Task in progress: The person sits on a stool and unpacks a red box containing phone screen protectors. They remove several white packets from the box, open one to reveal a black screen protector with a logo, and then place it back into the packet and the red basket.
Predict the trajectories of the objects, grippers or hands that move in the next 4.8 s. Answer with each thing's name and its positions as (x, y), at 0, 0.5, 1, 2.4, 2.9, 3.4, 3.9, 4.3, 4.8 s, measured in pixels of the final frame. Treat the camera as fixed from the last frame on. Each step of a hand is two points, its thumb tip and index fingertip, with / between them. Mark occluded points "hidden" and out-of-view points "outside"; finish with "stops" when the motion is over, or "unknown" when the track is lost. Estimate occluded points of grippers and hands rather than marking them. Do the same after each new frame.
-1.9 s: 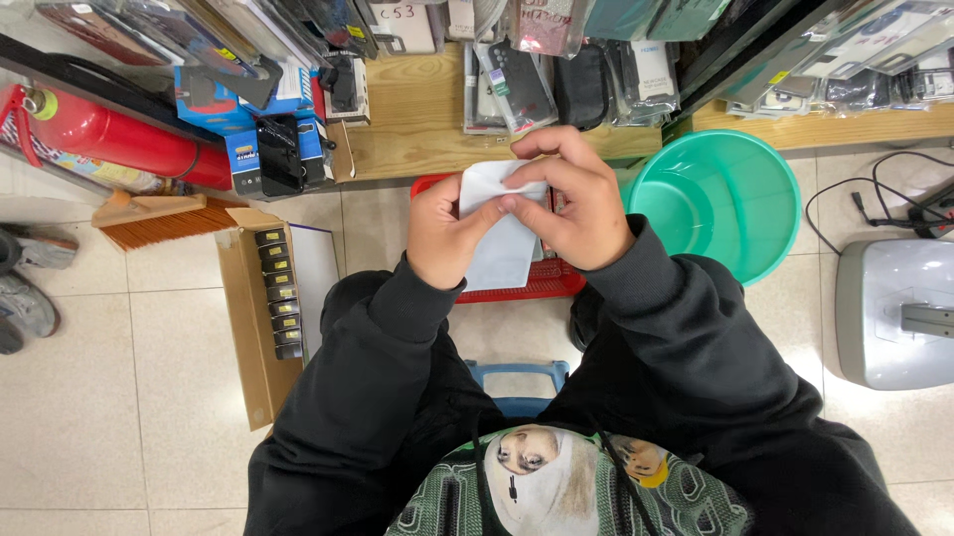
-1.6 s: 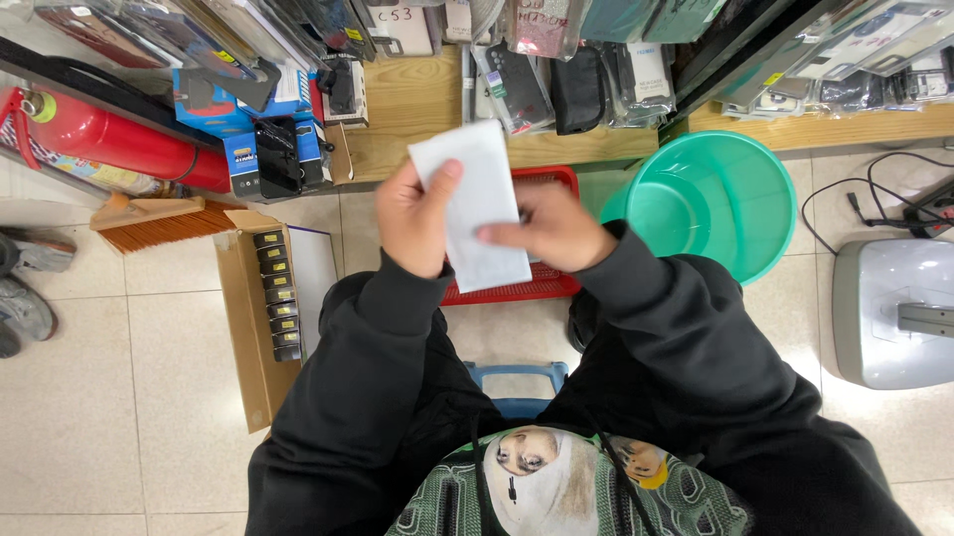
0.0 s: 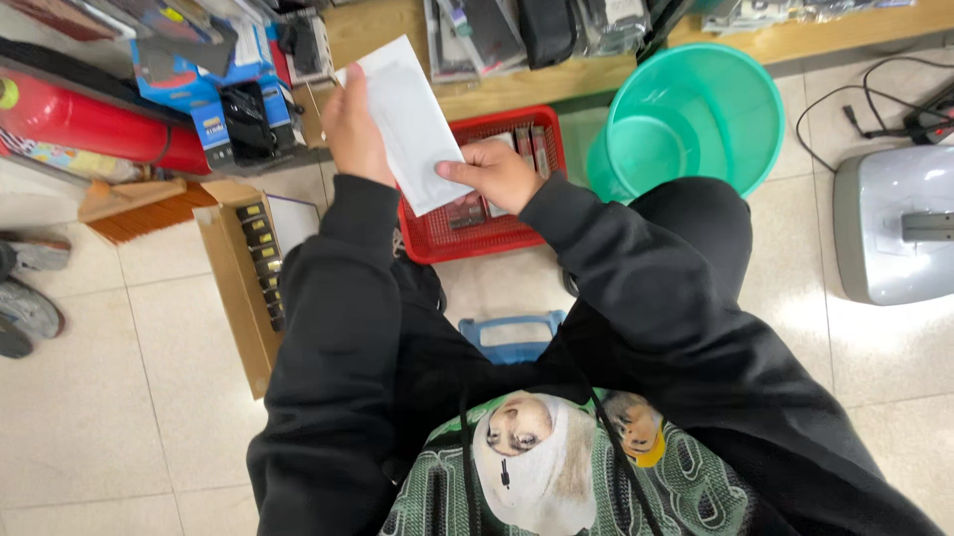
white packet: (405, 125) (413, 130) (414, 123) (427, 114) (431, 100) stops
white packet with blue handwriting: (499, 179) (499, 179) outside outside hidden outside outside hidden outside
left hand: (353, 71)/(382, 77) (404, 133)/(401, 116) (406, 145)/(412, 134) (419, 121)/(410, 125) outside outside/(467, 11) (362, 28)/(461, 37) (363, 50)/(462, 51) (429, 75)/(491, 77)
right hand: (439, 167)/(437, 178) (479, 167)/(493, 171) (469, 146)/(509, 110) (479, 103)/(484, 117) (462, 38)/(466, 52) (449, 121)/(440, 133) (444, 147)/(431, 135) (448, 140)/(433, 131) (521, 50)/outside

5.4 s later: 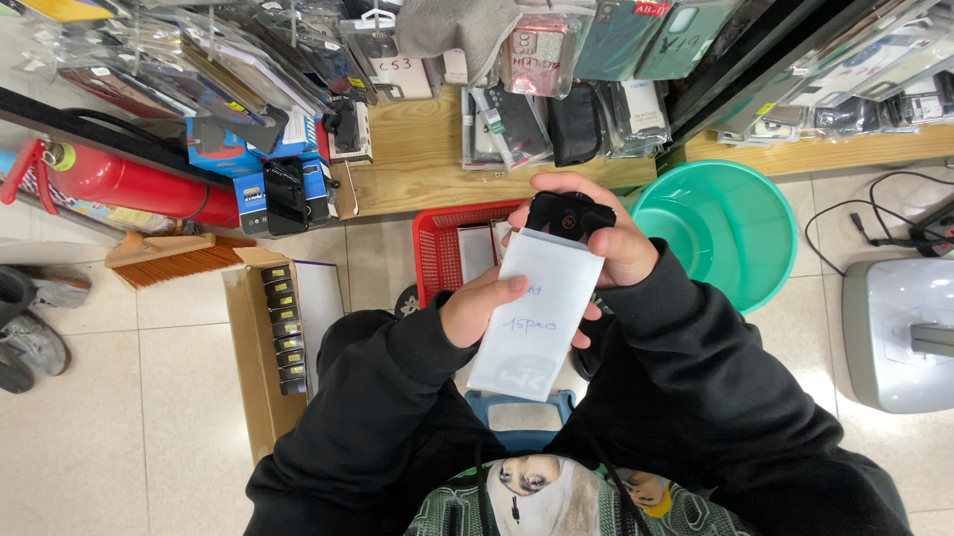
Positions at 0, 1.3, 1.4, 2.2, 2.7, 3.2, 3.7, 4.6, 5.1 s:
white packet with blue handwriting: (534, 314) (549, 325) (549, 324) (527, 286) (495, 261) (446, 237) (453, 243) (462, 244) (484, 261)
black screen protector with winged logo: (566, 220) (625, 191) (651, 169) (529, 274) (499, 251) (449, 225) (455, 233) (467, 235) (487, 251)
left hand: (532, 274)/(584, 271) (548, 302)/(571, 314) (550, 303)/(587, 304) (496, 245)/(561, 252) (465, 240)/(508, 208) (403, 196)/(470, 173) (401, 204)/(477, 182) (425, 211)/(488, 200) (443, 223)/(501, 205)
right hand: (603, 250)/(537, 183) (719, 126)/(634, 99) (759, 102)/(679, 66) (559, 201)/(512, 200) (527, 250)/(512, 165) (471, 354)/(428, 288) (483, 348)/(436, 293) (502, 348)/(453, 283) (502, 319)/(458, 255)

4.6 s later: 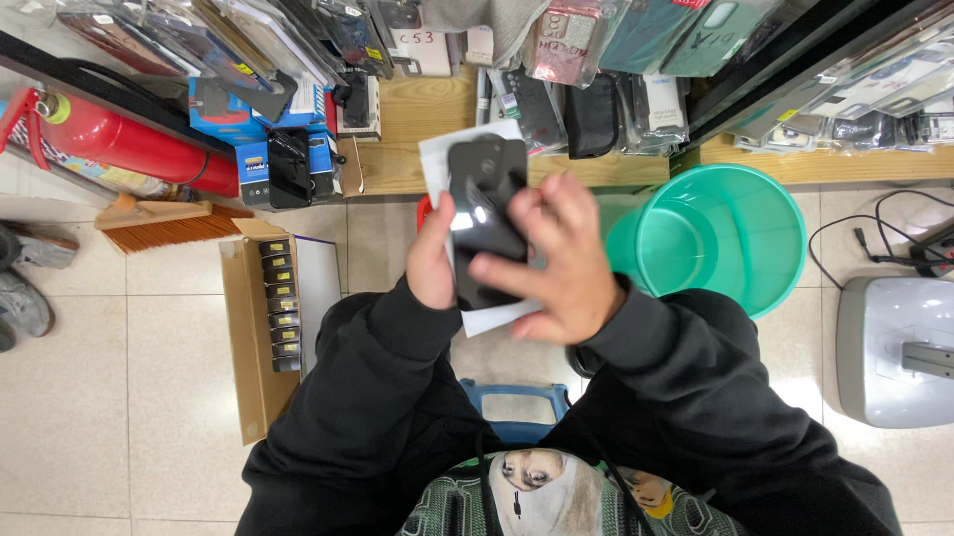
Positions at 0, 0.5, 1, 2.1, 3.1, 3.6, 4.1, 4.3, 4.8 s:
white packet with blue handwriting: (483, 231) (503, 251) (509, 264) (512, 262) (514, 253) (480, 227) (428, 198) (403, 187) (417, 191)
black screen protector with winged logo: (489, 222) (507, 240) (522, 257) (529, 259) (521, 243) (485, 218) (428, 193) (400, 181) (421, 183)
left hand: (447, 194)/(513, 187) (464, 208)/(524, 193) (495, 226)/(557, 246) (505, 225)/(561, 248) (481, 224)/(537, 202) (459, 198)/(490, 158) (361, 159)/(448, 130) (340, 162)/(396, 117) (360, 166)/(431, 133)
right hand: (521, 341)/(475, 271) (522, 311)/(482, 242) (573, 256)/(552, 170) (544, 284)/(515, 211) (573, 258)/(560, 161) (551, 261)/(523, 185) (521, 286)/(483, 225) (519, 294)/(474, 242) (501, 341)/(464, 278)

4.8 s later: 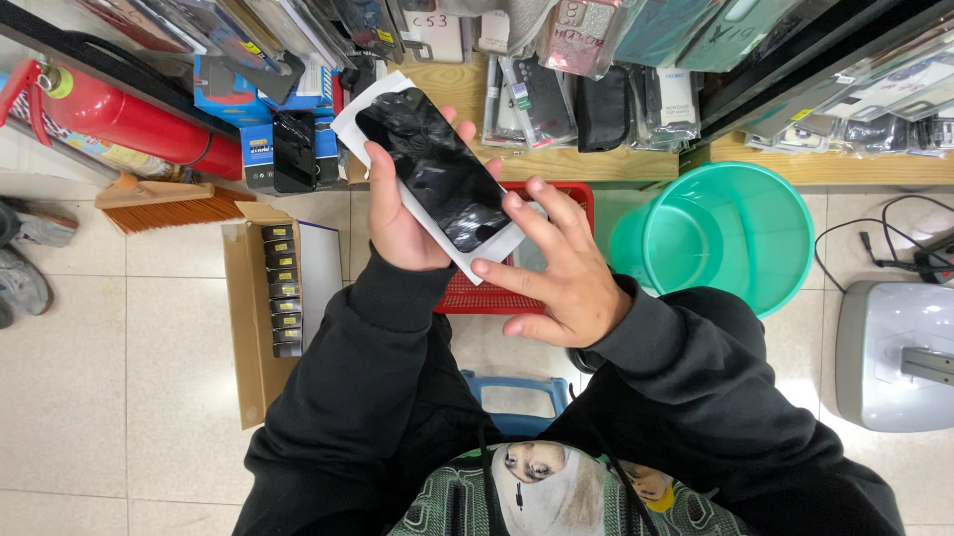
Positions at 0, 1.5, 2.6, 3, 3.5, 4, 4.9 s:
white packet with blue handwriting: (429, 179) (451, 192) (518, 228) (526, 213) (501, 213) stops
black screen protector with winged logo: (434, 170) (460, 182) (536, 232) (542, 233) (591, 228) (595, 230) (587, 225)
left hand: (373, 150)/(446, 119) (415, 157)/(466, 134) (563, 263)/(541, 151) (576, 260)/(533, 136) (531, 215)/(499, 135) (540, 222)/(502, 134) (540, 210)/(510, 134)
right hand: (511, 333)/(475, 268) (523, 334)/(485, 272) (576, 203)/(590, 208) (547, 230)/(576, 141) (645, 166)/(584, 131) (659, 177)/(581, 146) (638, 166)/(576, 135)

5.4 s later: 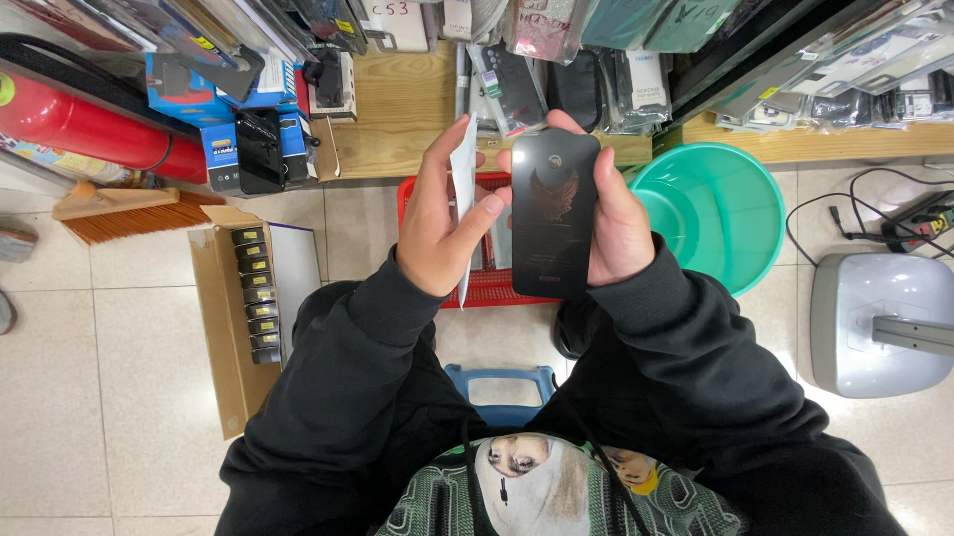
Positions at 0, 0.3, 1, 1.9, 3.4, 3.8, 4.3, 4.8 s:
white packet with blue handwriting: (464, 205) (463, 205) (479, 206) (444, 234) stops
black screen protector with winged logo: (553, 213) (552, 214) (531, 209) (464, 195) (464, 198) (461, 196) stops
left hand: (498, 195)/(465, 121) (495, 193)/(460, 116) (510, 210)/(478, 131) (413, 185)/(500, 170) (413, 182)/(512, 182) (406, 176)/(514, 186) (398, 175)/(506, 186) (406, 174)/(498, 177)
right hand: (603, 150)/(550, 114) (605, 154)/(552, 116) (567, 195)/(567, 114) (540, 187)/(572, 204) (516, 200)/(546, 225) stops

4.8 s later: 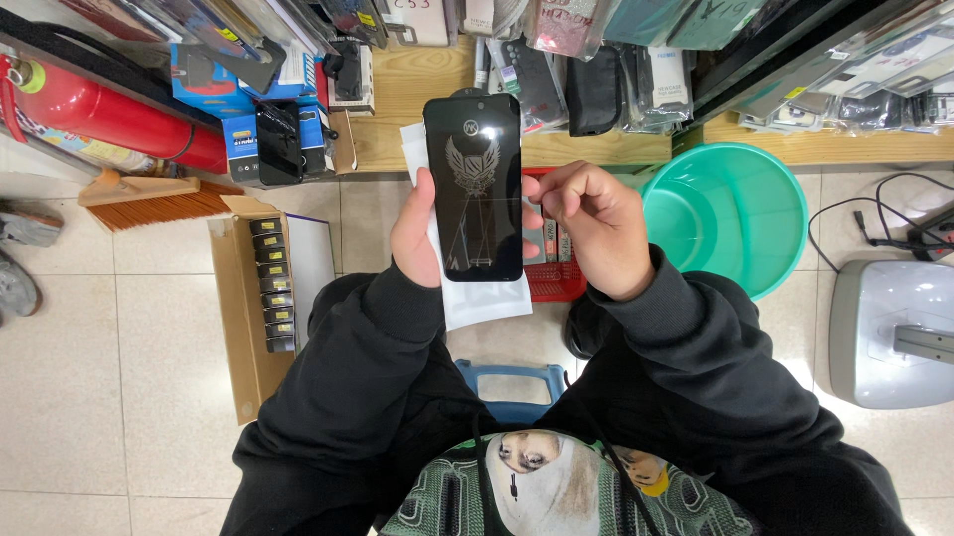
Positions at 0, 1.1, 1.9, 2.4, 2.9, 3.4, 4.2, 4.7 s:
white packet with blue handwriting: (465, 231) (473, 237) (525, 198) (529, 226) (524, 232) (521, 231) (509, 206) (516, 209)
black screen protector with winged logo: (475, 188) (508, 200) (612, 227) (591, 242) (580, 248) (626, 195) (633, 165) (629, 161)
left hand: (427, 167)/(519, 172) (467, 194)/(539, 179) (515, 198)/(526, 201) (529, 215)/(521, 216) (541, 216)/(529, 216) (520, 197)/(482, 221) (516, 196)/(522, 191) (506, 201)/(526, 195)
right hand: (532, 196)/(562, 223) (558, 187)/(577, 209) (678, 199)/(632, 119) (633, 216)/(599, 144) (611, 218)/(576, 154) (701, 155)/(655, 103) (721, 136)/(682, 101) (712, 130)/(687, 101)

